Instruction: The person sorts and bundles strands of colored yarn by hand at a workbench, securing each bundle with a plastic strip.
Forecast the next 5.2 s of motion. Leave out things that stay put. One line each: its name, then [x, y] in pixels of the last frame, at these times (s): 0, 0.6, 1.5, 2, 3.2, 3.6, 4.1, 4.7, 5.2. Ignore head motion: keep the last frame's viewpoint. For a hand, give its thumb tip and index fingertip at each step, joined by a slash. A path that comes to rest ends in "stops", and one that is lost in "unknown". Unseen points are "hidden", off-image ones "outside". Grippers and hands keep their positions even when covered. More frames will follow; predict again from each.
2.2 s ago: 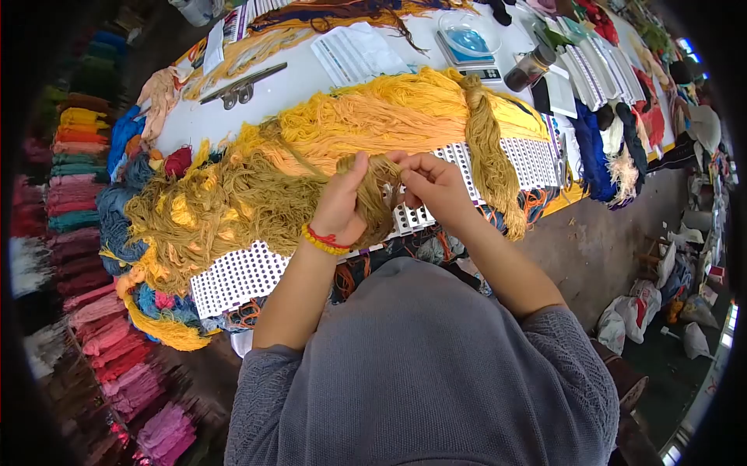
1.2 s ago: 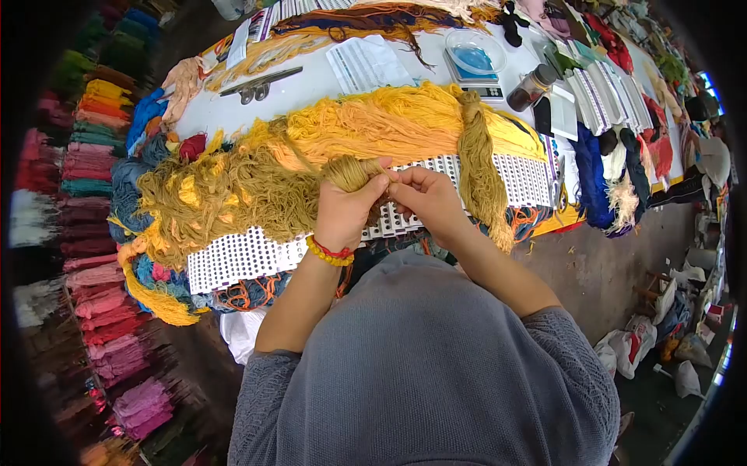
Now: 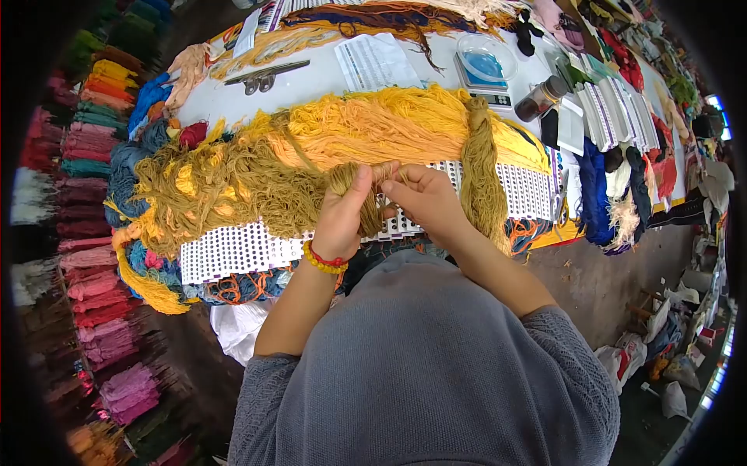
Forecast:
olive-green yarn bundle: [350, 184] [347, 181] [353, 197] [362, 207] [366, 210] [367, 214] [345, 195] [332, 176] [270, 190]
left hand: [358, 164]/[390, 166] [368, 170]/[386, 167] [328, 163]/[372, 162] [349, 172]/[391, 172] [363, 181]/[392, 173] [365, 180]/[397, 175] [363, 188]/[374, 174] [350, 175]/[364, 179] [190, 204]/[196, 202]
right hand: [386, 182]/[382, 184] [389, 182]/[386, 185] [432, 164]/[407, 167] [376, 194]/[371, 192] [389, 192]/[382, 184] [383, 208]/[381, 205] [383, 205]/[380, 204] [384, 182]/[390, 184] [543, 146]/[541, 147]

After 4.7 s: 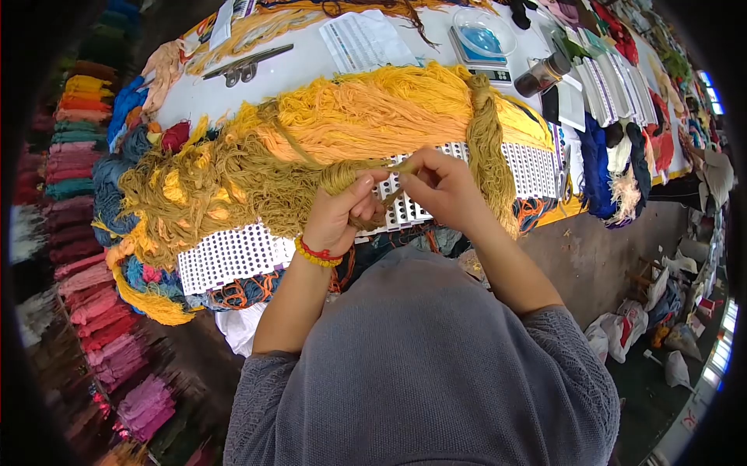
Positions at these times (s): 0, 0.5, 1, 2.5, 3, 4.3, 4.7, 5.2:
olive-green yarn bundle: [344, 178] [269, 193] [215, 204] [338, 162] [337, 156] [279, 178] [286, 171] [369, 193]
left hand: [365, 176]/[381, 179] [181, 214]/[188, 211] [134, 195]/[145, 190] [393, 160]/[387, 166] [388, 161]/[377, 168] [237, 172]/[234, 178] [242, 152]/[277, 158] [418, 192]/[423, 177]
right hand: [404, 182]/[410, 183] [554, 129]/[553, 130] [627, 133]/[618, 129] [410, 162]/[418, 155] [411, 165]/[418, 156] [401, 167]/[407, 152] [399, 168]/[403, 156] [416, 200]/[410, 200]

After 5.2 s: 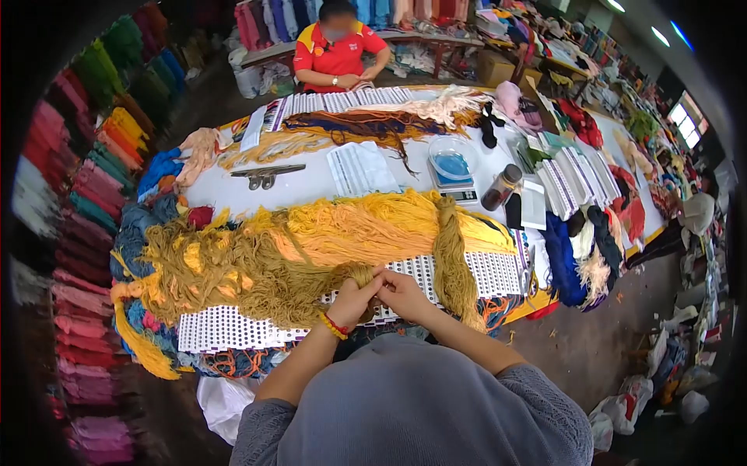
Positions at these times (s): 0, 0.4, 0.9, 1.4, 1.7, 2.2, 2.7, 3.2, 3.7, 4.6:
olive-green yarn bundle: [344, 278] [344, 285] [334, 262] [335, 261] [341, 260] [340, 259] [352, 279] [352, 281] [352, 279] [347, 281]
left hand: [377, 278]/[384, 271] [360, 280]/[374, 275] [350, 259]/[363, 256] [362, 267]/[365, 251] [360, 267]/[367, 256] [355, 257]/[369, 259] [347, 248]/[375, 250] [344, 246]/[377, 251] [346, 245]/[378, 251] [338, 246]/[368, 247]
right hand: [377, 285]/[373, 286] [365, 291]/[364, 295] [375, 276]/[370, 275] [377, 272]/[373, 272] [383, 269]/[378, 269] [374, 275]/[373, 275] [375, 264]/[366, 263] [371, 268]/[368, 269] [378, 266]/[373, 265] [395, 259]/[370, 261]

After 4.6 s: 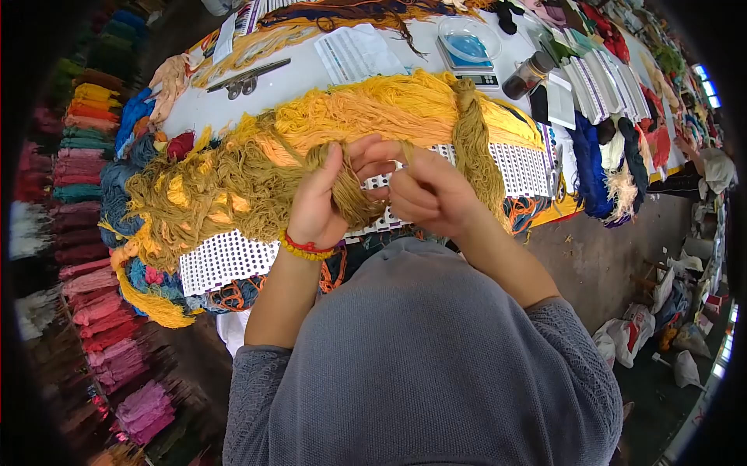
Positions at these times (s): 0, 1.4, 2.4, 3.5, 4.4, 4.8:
olive-green yarn bundle: [350, 192] [347, 178] [341, 175] [330, 174] [332, 170] [345, 186]
left hand: [332, 142]/[377, 139] [352, 152]/[394, 153] [374, 176]/[381, 160] [346, 166]/[368, 156] [349, 169]/[364, 151] [321, 167]/[327, 179]
right hand: [420, 155]/[383, 160] [374, 183]/[371, 179] [375, 176]/[375, 180] [372, 190]/[371, 188] [387, 180]/[389, 184] [419, 140]/[423, 146]

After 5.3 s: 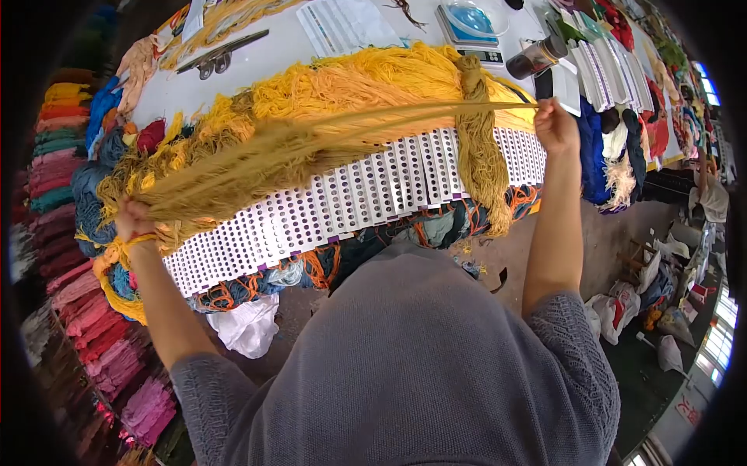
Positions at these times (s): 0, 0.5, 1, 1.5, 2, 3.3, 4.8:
olive-green yarn bundle: [228, 181] [168, 226] [313, 165] [322, 162] [326, 160] [352, 149] [414, 179]
left hand: [127, 205]/[129, 202] [48, 237]/[48, 233] [384, 149]/[387, 154] [398, 148]/[403, 151] [398, 146]/[398, 152] [394, 140]/[405, 146] [412, 127]/[442, 130]
right hand: [554, 98]/[552, 103] [686, 144]/[684, 141] [413, 142]/[414, 144] [413, 150]/[414, 145] [409, 146]/[415, 144] [404, 156]/[412, 145] [453, 152]/[441, 149]

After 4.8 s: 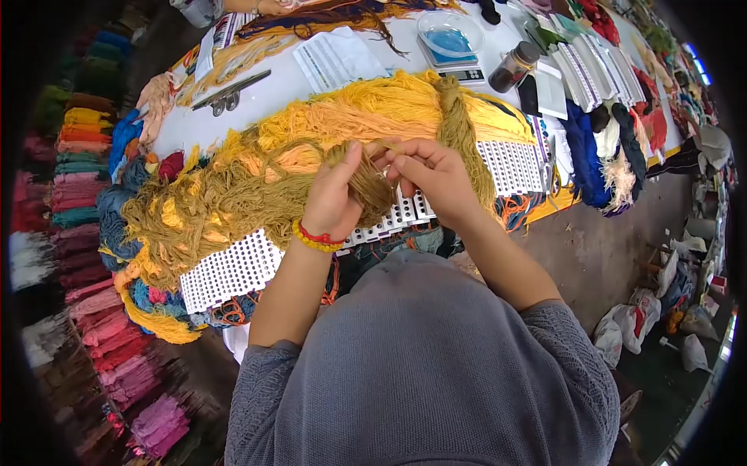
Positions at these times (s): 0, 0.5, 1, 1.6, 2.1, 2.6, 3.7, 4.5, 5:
olive-green yarn bundle: [365, 184] [342, 165] [345, 169] [341, 171] [362, 203] [361, 206] [342, 179] [341, 180] [345, 199]
left hand: [356, 142]/[386, 142] [375, 160]/[377, 143] [383, 171]/[382, 144] [358, 157]/[387, 156] [341, 155]/[389, 153] [340, 158]/[392, 155] [375, 181]/[379, 158] [372, 184]/[372, 164] [339, 189]/[363, 176]
right hand: [398, 159]/[389, 158] [392, 177]/[390, 175] [398, 181]/[398, 176] [395, 182]/[396, 188] [383, 180]/[377, 177] [380, 186]/[377, 185] [382, 186]/[384, 189] [384, 184]/[386, 185] [398, 182]/[387, 197]

